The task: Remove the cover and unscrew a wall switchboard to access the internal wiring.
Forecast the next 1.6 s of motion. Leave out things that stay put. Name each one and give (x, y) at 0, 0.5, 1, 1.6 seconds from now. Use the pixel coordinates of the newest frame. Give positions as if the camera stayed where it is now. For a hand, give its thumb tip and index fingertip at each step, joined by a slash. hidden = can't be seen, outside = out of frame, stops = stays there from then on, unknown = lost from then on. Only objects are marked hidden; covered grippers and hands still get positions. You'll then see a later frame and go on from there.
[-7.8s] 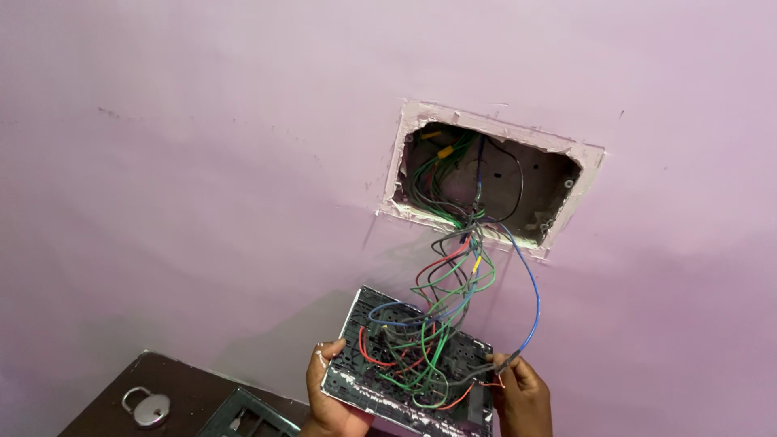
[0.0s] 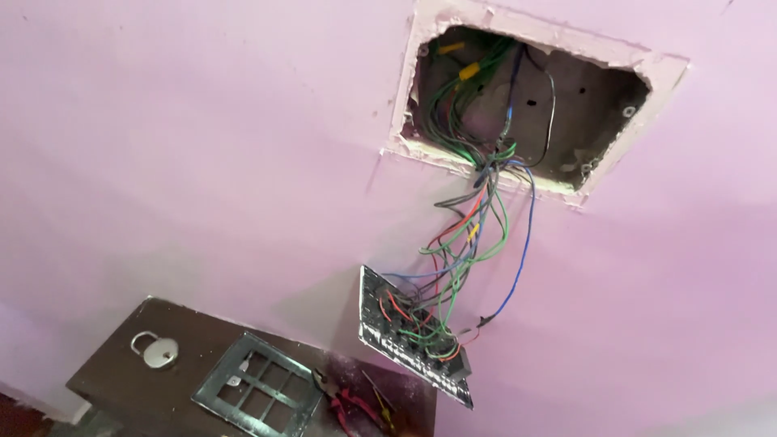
black wired switchboard panel: (413, 336) (413, 336) (413, 336) (396, 343)
yellow tester screwdriver: (385, 413) (399, 436) outside (462, 403)
right hand: (404, 407)/(405, 389) outside/(416, 424) outside (441, 396)/(425, 383)

